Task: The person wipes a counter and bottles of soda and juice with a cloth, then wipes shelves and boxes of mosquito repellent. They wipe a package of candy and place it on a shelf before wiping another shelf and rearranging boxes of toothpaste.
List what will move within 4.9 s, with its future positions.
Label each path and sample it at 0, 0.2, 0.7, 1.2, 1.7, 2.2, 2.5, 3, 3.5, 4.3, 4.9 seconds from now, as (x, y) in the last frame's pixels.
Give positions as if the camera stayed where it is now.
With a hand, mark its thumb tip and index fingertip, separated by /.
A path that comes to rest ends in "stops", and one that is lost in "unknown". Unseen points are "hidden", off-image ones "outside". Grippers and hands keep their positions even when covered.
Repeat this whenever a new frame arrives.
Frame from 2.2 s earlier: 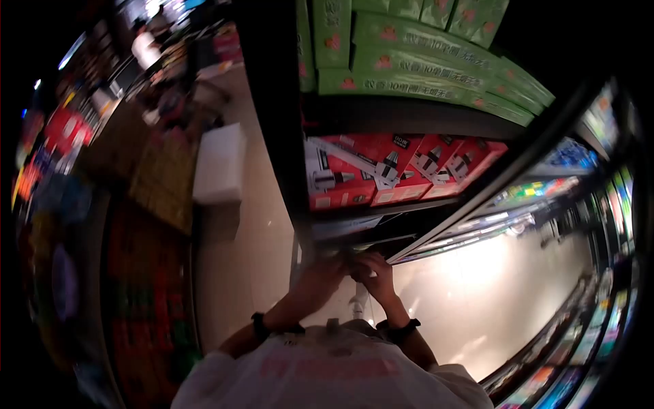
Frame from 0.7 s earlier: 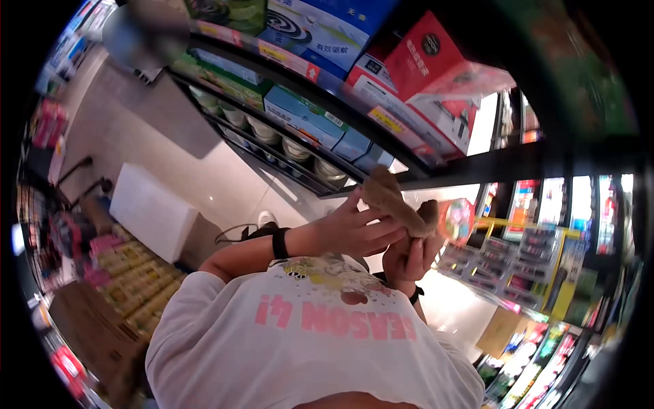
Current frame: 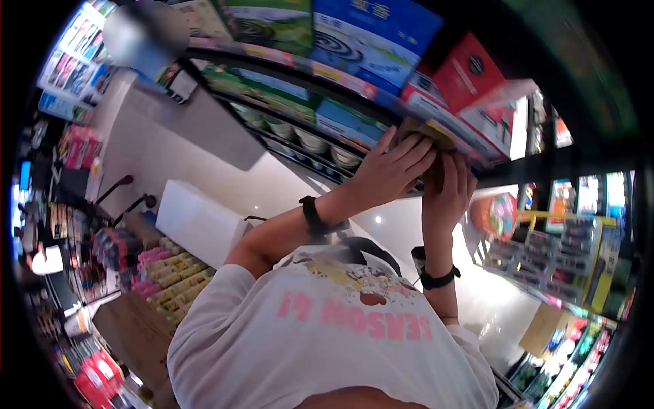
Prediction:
brown cloth: (425, 143) (371, 114) (268, 67) (187, 54) (222, 59) (217, 60) (201, 82) (223, 82) (213, 112) (211, 61) (252, 37)
blue spiky candy package: hidden hidden outside outside outside outside outside (184, 17) (172, 80) (211, 58) (204, 69)
left hand: (413, 177)/(431, 149) (364, 146)/(373, 115) (270, 103)/(272, 76) (195, 71)/(190, 53) (226, 82)/(221, 60) (214, 79)/(213, 55) (165, 22)/(182, 17) (145, 47)/(146, 43) (124, 109)/(124, 99) (169, 87)/(193, 80) (154, 81)/(171, 65)
right hand: (437, 171)/(445, 148) (389, 142)/(386, 117) (286, 90)/(279, 72) (195, 67)/(189, 53) (230, 77)/(224, 60) (229, 74)/(224, 56) (213, 86)/(212, 66) (240, 76)/(234, 59) (213, 72)/(209, 72) (226, 47)/(213, 25) (233, 52)/(262, 23)

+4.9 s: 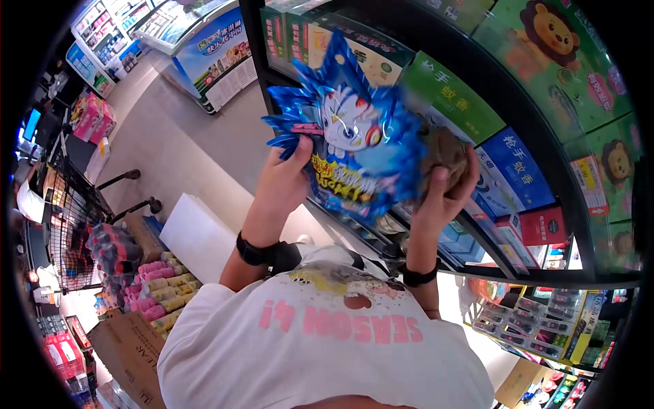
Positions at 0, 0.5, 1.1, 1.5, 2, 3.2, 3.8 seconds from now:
brown cloth: (445, 156) (312, 151) (366, 163) (362, 178) (382, 168) (364, 202) (378, 219)
blue spiky candy package: (347, 138) (309, 133) (335, 137) (323, 91) (340, 67) hidden hidden
left hand: (303, 134)/(320, 118) (292, 141)/(327, 125) (324, 134)/(339, 130) (268, 83)/(272, 67) (287, 42)/(312, 25) (354, 225)/(361, 216) (383, 207)/(377, 202)
right hand: (426, 163)/(452, 143) (327, 182)/(316, 160) (357, 165)/(369, 142) (363, 161)/(374, 142) (385, 154)/(395, 135) (356, 202)/(375, 190) (391, 215)/(394, 217)

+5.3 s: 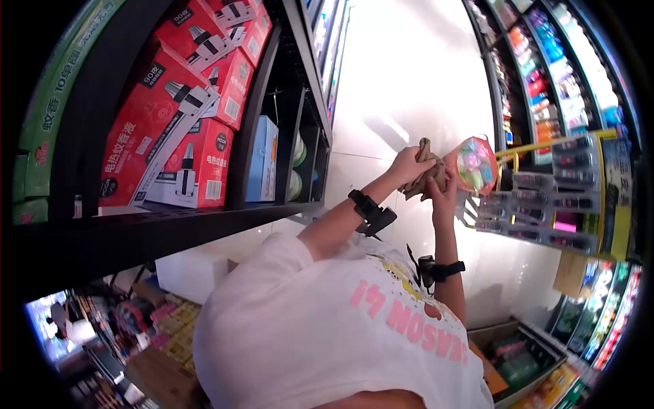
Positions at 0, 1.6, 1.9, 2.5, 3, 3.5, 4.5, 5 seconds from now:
brown cloth: (425, 174) (284, 94) (274, 95) (298, 105) (301, 107) (286, 107) (298, 112) (303, 104)
metal wire hook: hidden hidden hidden hidden hidden (300, 95) (159, 204) (163, 202)
left hand: (431, 161)/(424, 159) (296, 98)/(289, 96) (289, 99)/(276, 94) (294, 106)/(282, 102) (276, 108)/(276, 110) (307, 102)/(303, 100) (171, 157)/(168, 172) (268, 103)/(263, 109)
right hand: (431, 174)/(440, 166) (299, 109)/(282, 99) (285, 94)/(267, 99) (299, 115)/(281, 105) (298, 106)/(288, 102) (291, 117)/(280, 110) (307, 116)/(270, 108) (307, 100)/(280, 94)

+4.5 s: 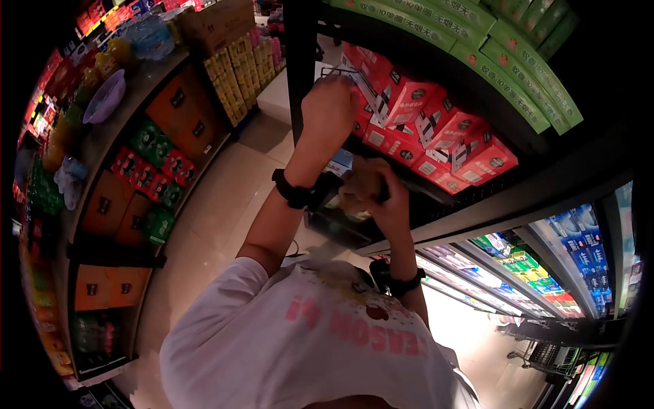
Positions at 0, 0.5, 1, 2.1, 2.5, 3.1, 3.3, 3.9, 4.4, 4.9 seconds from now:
brown cloth: (361, 187) (374, 203) (398, 210) (392, 202) (388, 209) (385, 207) (381, 210) (337, 187) (389, 216) (386, 212)
left hand: (354, 89)/(346, 85) (367, 160)/(362, 154) (385, 220)/(400, 206) (383, 217)/(393, 204) (380, 227)/(393, 207) (378, 221)/(391, 205) (371, 221)/(383, 206) (333, 196)/(340, 189) (392, 223)/(404, 215) (382, 223)/(393, 211)
right hand: (357, 194)/(369, 167) (377, 208)/(389, 188) (392, 215)/(408, 198) (385, 214)/(396, 196) (382, 217)/(394, 200) (385, 218)/(390, 205) (381, 217)/(385, 204) (340, 198)/(341, 186) (384, 219)/(393, 206) (389, 221)/(394, 211)

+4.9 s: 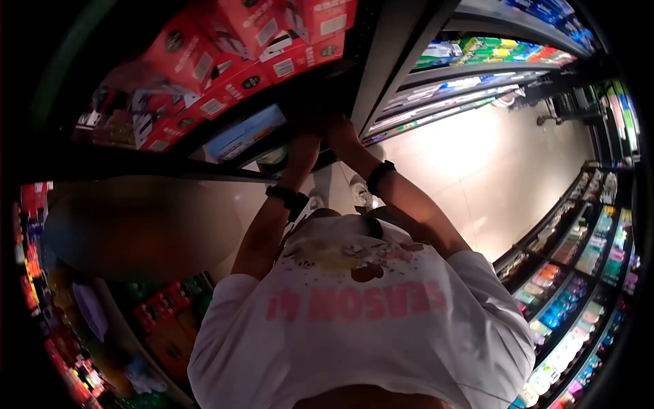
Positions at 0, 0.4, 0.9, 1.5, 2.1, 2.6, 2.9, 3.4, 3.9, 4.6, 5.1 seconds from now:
brown cloth: (316, 123) (312, 124) (310, 126) (375, 188) (476, 197) (531, 171) (538, 140) (516, 122) (487, 108) (503, 95) (503, 96)
left hand: (322, 135)/(320, 116) (318, 131)/(319, 115) (317, 136)/(318, 125) (371, 196)/(370, 189) (482, 194)/(484, 194) (534, 167)/(537, 167) (540, 134)/(542, 134) (517, 121)/(516, 120) (488, 111)/(490, 108) (501, 100)/(503, 97) (502, 102)/(503, 98)
right hand: (327, 127)/(322, 115) (327, 127)/(322, 116) (327, 125)/(320, 115) (377, 185)/(373, 180) (475, 200)/(471, 199) (528, 172)/(528, 166) (536, 141)/(533, 136) (518, 122)/(515, 119) (487, 109)/(486, 106) (504, 99)/(505, 94) (503, 100)/(504, 95)

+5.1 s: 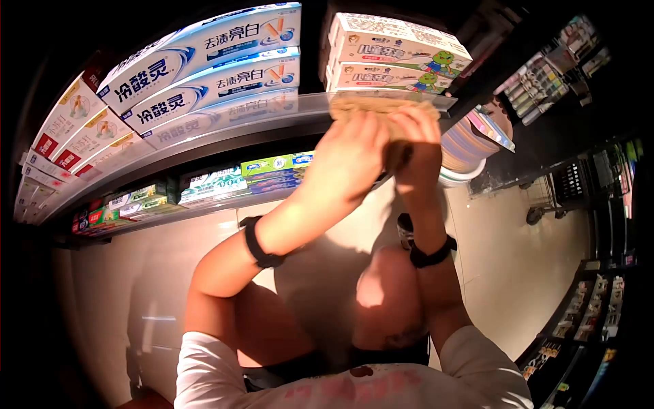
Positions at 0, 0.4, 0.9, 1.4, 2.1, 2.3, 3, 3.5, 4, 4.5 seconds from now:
brown cloth: (386, 121) (410, 118) (269, 129) (211, 143) (368, 124) (362, 122) (363, 192) (325, 245) (335, 249) (335, 249)
left hand: (370, 150)/(379, 126) (408, 145)/(411, 128) (289, 160)/(289, 132) (231, 160)/(227, 134) (357, 150)/(365, 124) (356, 151)/(360, 140) (357, 190)/(353, 184) (317, 246)/(320, 231) (411, 139)/(431, 83) (433, 40)/outside
right hand: (395, 144)/(391, 114) (433, 145)/(422, 114) (325, 144)/(306, 120) (255, 164)/(243, 142) (368, 143)/(370, 123) (362, 148)/(370, 123) (370, 192)/(366, 188) (336, 245)/(341, 238) (463, 126)/(462, 99) (441, 46)/(449, 9)

